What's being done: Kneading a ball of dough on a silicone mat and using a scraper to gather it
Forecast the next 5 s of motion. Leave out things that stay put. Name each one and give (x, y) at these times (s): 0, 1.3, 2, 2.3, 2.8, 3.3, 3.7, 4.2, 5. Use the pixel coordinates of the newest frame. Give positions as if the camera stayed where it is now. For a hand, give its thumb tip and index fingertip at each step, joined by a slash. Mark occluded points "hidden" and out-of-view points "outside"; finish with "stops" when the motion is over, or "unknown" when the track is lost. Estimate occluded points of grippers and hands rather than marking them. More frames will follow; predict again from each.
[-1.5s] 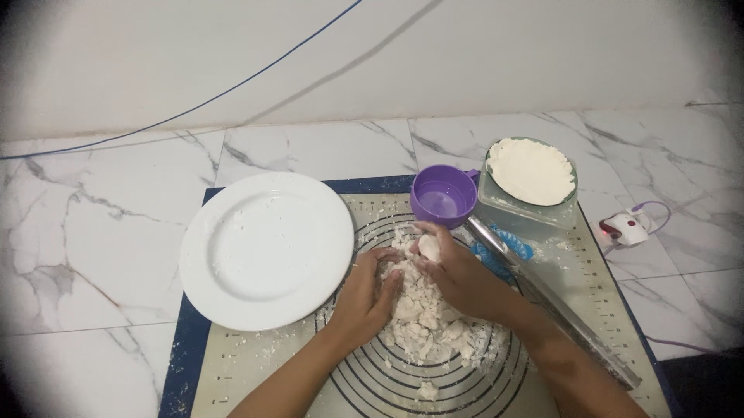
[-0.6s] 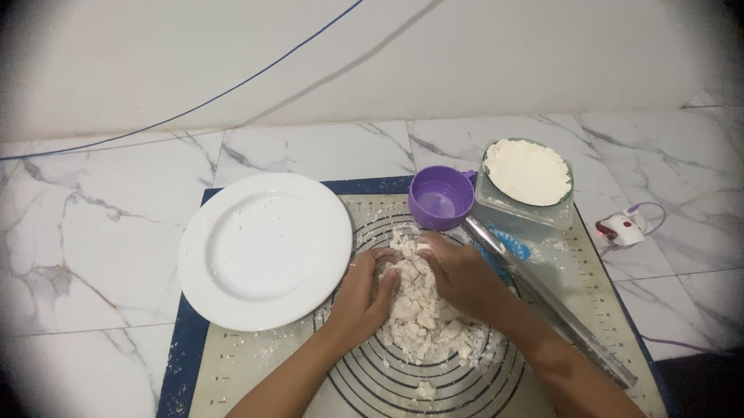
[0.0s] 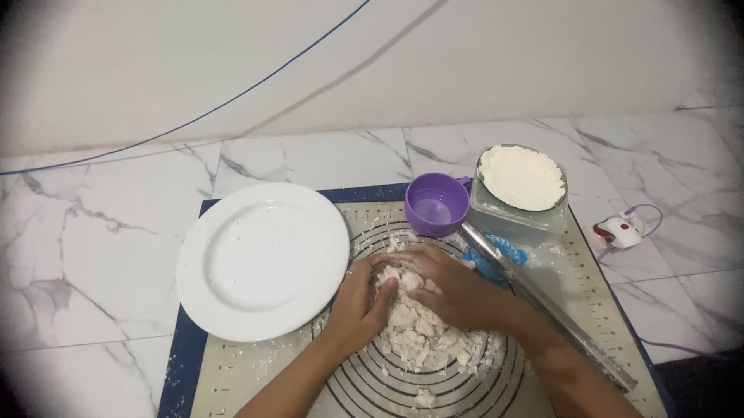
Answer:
crumbly white dough: (415, 311) (412, 310) (418, 309) (423, 308) (427, 305) (420, 290) (441, 302) (424, 299) (417, 295)
left hand: (394, 280)/(395, 258) (378, 274)/(387, 275) (391, 289)/(405, 280) (403, 293)/(412, 273) (402, 289)/(406, 265) outside/(470, 322) (439, 354)/(436, 292) (441, 342)/(406, 256) (434, 328)/(386, 247)
right hand: (406, 293)/(386, 254) (403, 274)/(403, 260) (412, 264)/(421, 275) (422, 267)/(418, 245) (494, 278)/(460, 278) (495, 306)/(467, 279) (479, 262)/(456, 257) (439, 255)/(439, 236) (433, 264)/(439, 249)

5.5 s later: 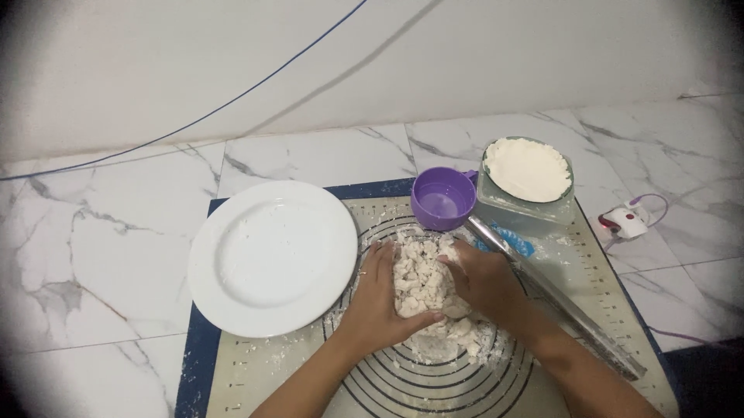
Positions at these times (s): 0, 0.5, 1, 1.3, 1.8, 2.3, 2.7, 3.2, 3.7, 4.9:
left hand: (440, 316)/(396, 243) (441, 308)/(401, 241) (435, 302)/(418, 256) (421, 289)/(411, 266) (424, 290)/(410, 266) (416, 283)/(406, 265) (411, 283)/(412, 266) (409, 282)/(413, 266) (410, 283)/(415, 270) (419, 291)/(415, 266)
right hand: (443, 265)/(456, 262) (445, 264)/(432, 247) (428, 299)/(419, 259) (432, 284)/(422, 260) (430, 287)/(424, 255) (426, 282)/(422, 266) (431, 289)/(430, 273) (430, 291)/(439, 278) (420, 308)/(427, 265) (419, 297)/(429, 260)

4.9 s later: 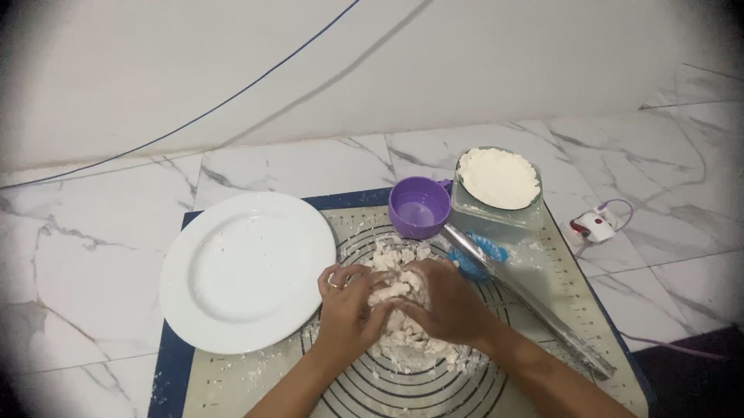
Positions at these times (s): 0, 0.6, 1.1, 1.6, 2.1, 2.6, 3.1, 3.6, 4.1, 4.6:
left hand: (396, 300)/(391, 276) (395, 301)/(383, 275) (390, 300)/(392, 278) (395, 297)/(387, 271) (403, 306)/(381, 256) (383, 292)/(370, 251) (375, 297)/(381, 259) (417, 349)/(391, 250) (411, 350)/(383, 251) (408, 352)/(384, 256)
right hand: (397, 307)/(406, 269) (409, 300)/(398, 288) (417, 297)/(398, 291) (422, 293)/(402, 272) (426, 303)/(408, 276) (420, 292)/(418, 277) (434, 282)/(432, 274) (421, 352)/(391, 280) (425, 365)/(399, 277) (415, 357)/(397, 263)

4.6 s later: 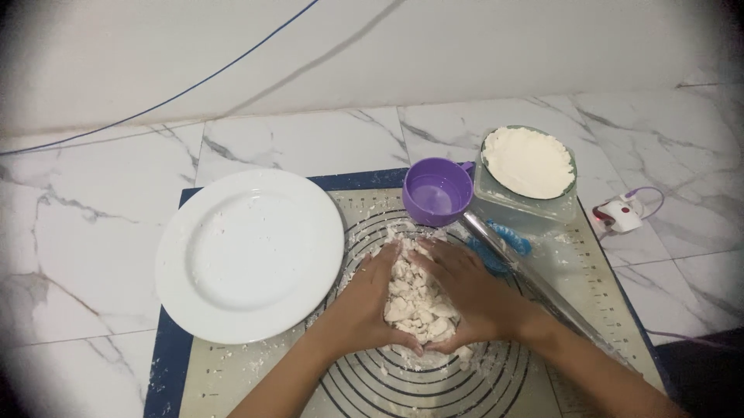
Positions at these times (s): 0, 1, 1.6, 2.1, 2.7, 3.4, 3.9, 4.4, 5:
left hand: (421, 352)/(397, 245) (404, 286)/(401, 249) (402, 287)/(408, 256) (402, 287)/(409, 255) (403, 286)/(409, 254) (432, 361)/(398, 245) (426, 341)/(403, 250) (422, 333)/(404, 258) (428, 314)/(404, 261)
right hand: (427, 354)/(411, 255) (422, 291)/(424, 280) (425, 293)/(427, 284) (427, 284)/(424, 283) (431, 277)/(431, 285) (427, 371)/(412, 239) (417, 356)/(411, 241) (419, 339)/(407, 257) (421, 323)/(408, 260)

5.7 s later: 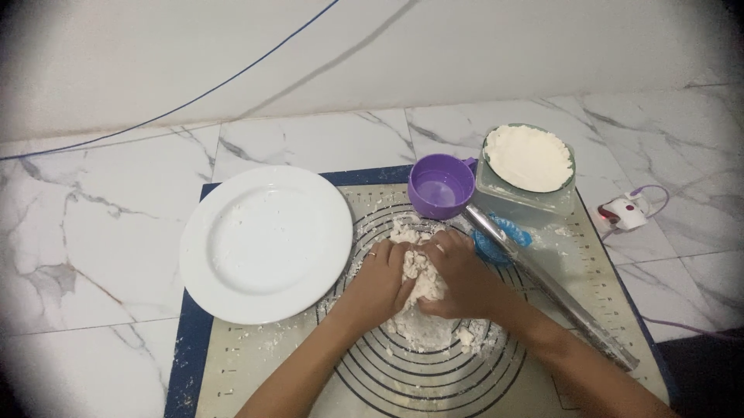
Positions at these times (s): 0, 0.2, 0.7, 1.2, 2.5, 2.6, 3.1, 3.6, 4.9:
crumbly white dough: (421, 276) (421, 274) (419, 263) (422, 253) (428, 263) (427, 264) (429, 272) (427, 264) (420, 259)
left hand: (415, 279)/(410, 248) (414, 279)/(409, 247) (408, 266)/(399, 242) (417, 281)/(398, 244) (442, 305)/(423, 290) (444, 311)/(421, 293) (440, 312)/(415, 239) (440, 321)/(417, 239) (410, 281)/(393, 224)
right hand: (420, 300)/(420, 256) (416, 297)/(418, 253) (421, 284)/(418, 245) (441, 271)/(440, 236) (442, 242)/(436, 242) (434, 253)/(425, 245) (446, 321)/(430, 246) (441, 294)/(434, 229) (430, 269)/(430, 237)

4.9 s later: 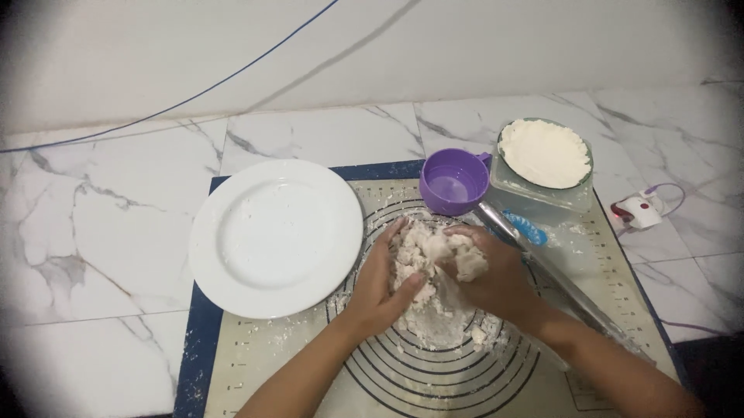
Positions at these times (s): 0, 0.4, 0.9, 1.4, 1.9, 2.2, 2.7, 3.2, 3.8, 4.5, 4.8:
left hand: (423, 281)/(404, 222) (427, 280)/(426, 235) (445, 307)/(423, 238) (428, 309)/(423, 233) (433, 305)/(426, 243) (444, 326)/(429, 239) (431, 287)/(424, 230) (411, 264)/(416, 219) (410, 268)/(417, 231) (425, 278)/(436, 241) (435, 289)/(428, 228)
right hand: (442, 268)/(442, 235) (416, 300)/(431, 229) (445, 285)/(458, 238) (447, 270)/(446, 239) (438, 278)/(448, 234) (424, 291)/(449, 234) (455, 268)/(455, 229) (474, 234)/(455, 242) (431, 267)/(437, 239) (441, 252)/(457, 259) (454, 244)/(462, 267)

